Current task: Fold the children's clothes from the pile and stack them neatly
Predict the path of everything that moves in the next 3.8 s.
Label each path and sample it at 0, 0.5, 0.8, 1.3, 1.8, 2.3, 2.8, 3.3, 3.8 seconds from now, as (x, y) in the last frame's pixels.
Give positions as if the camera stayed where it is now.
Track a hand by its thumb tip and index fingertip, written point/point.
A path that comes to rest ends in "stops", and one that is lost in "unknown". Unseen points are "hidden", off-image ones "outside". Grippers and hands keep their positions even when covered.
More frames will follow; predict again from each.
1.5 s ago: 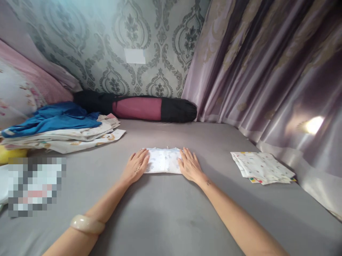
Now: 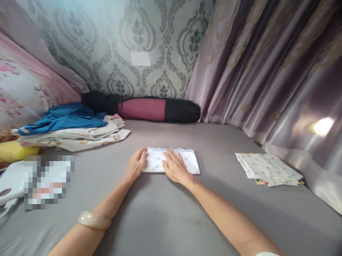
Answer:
left hand: (145, 152)/(149, 151) (144, 152)/(148, 151) (143, 152)/(147, 151) (142, 151)/(147, 150) (139, 150)/(144, 149) (135, 149)/(139, 147) (151, 156)/(153, 150) (158, 162)/(160, 155) (158, 162)/(160, 154)
right hand: (164, 162)/(164, 153) (157, 159)/(158, 151) (155, 161)/(158, 151) (150, 158)/(153, 149) (147, 158)/(152, 150) (142, 161)/(146, 151) (160, 158)/(160, 150) (164, 159)/(162, 152) (175, 159)/(174, 152)

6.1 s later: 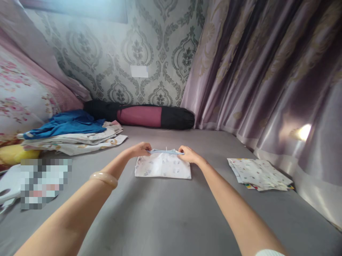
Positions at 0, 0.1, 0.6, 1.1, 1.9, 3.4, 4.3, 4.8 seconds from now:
white patterned baby garment with blue trim: (163, 165) (163, 164) (166, 144) (167, 161) (166, 166) stops
left hand: (150, 155)/(151, 153) (150, 153)/(151, 151) (150, 137)/(152, 136) (144, 161)/(151, 160) (156, 167)/(155, 170) (161, 165)/(160, 157) (160, 166)/(156, 159) (158, 167)/(154, 158)
right hand: (180, 156)/(179, 154) (180, 154)/(180, 152) (185, 143)/(181, 141) (188, 167)/(180, 166) (177, 169)/(174, 171) unknown

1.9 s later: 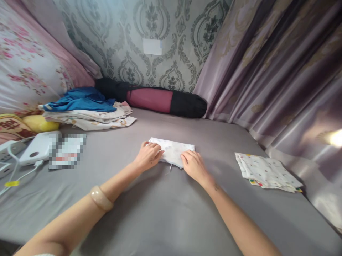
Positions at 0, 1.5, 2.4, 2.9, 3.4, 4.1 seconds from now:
left hand: (163, 152)/(161, 154) (167, 150)/(166, 143) (166, 151)/(163, 144) (165, 151)/(161, 143) (155, 148)/(155, 144) (151, 146)/(152, 142)

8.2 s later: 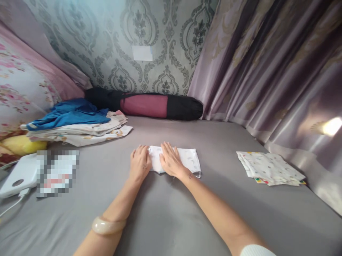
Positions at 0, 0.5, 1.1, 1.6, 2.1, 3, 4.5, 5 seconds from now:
white patterned baby garment with blue trim: (173, 161) (173, 161) (173, 161) (173, 161) (173, 161) (173, 161) (235, 159) (277, 160)
left hand: (146, 153)/(149, 148) (166, 162)/(166, 154) (172, 158)/(171, 151) (175, 161)/(173, 151) (167, 159)/(164, 152) (149, 153)/(144, 157) (220, 152)/(214, 152) (252, 156)/(247, 156)
right hand: (161, 154)/(162, 145) (171, 159)/(172, 149) (179, 158)/(179, 148) (178, 161)/(178, 151) (185, 161)/(186, 152) (200, 157)/(198, 160) (255, 159)/(254, 160) unknown

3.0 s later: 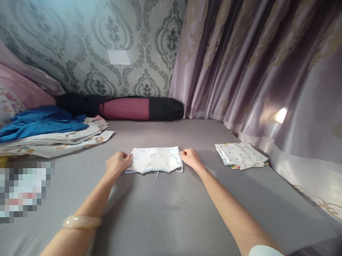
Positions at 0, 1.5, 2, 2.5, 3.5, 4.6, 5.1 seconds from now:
white patterned baby garment with blue trim: (157, 159) (207, 150) (239, 147) (239, 150) (235, 155) stops
left hand: (132, 154)/(128, 159) (196, 145)/(192, 146) (225, 146)/(222, 147) (230, 150)/(227, 151) (176, 147)/(175, 145) (157, 148)/(153, 144) (157, 148)/(153, 144)
right hand: (182, 152)/(181, 155) (227, 148)/(227, 149) unknown

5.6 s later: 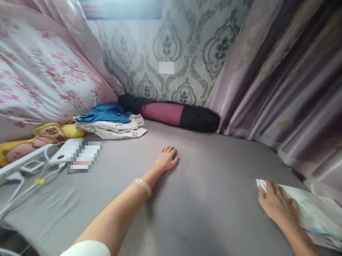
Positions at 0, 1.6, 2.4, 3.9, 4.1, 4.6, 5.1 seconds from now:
blue children's garment: (105, 114) (105, 111) (111, 110) (166, 154) (172, 159) (175, 162) (186, 175)
left hand: (179, 157)/(177, 151) (92, 116)/(88, 115) (105, 103)/(104, 101) (176, 144)/(176, 144) (175, 152)/(177, 144) (178, 155)/(180, 153) (184, 160)/(186, 155)
right hand: (263, 188)/(266, 182) (204, 188)/(207, 177) (203, 187)/(207, 177) (202, 159)/(196, 153) (220, 161)/(213, 157) (225, 172)/(218, 169) (231, 170)/(226, 173)

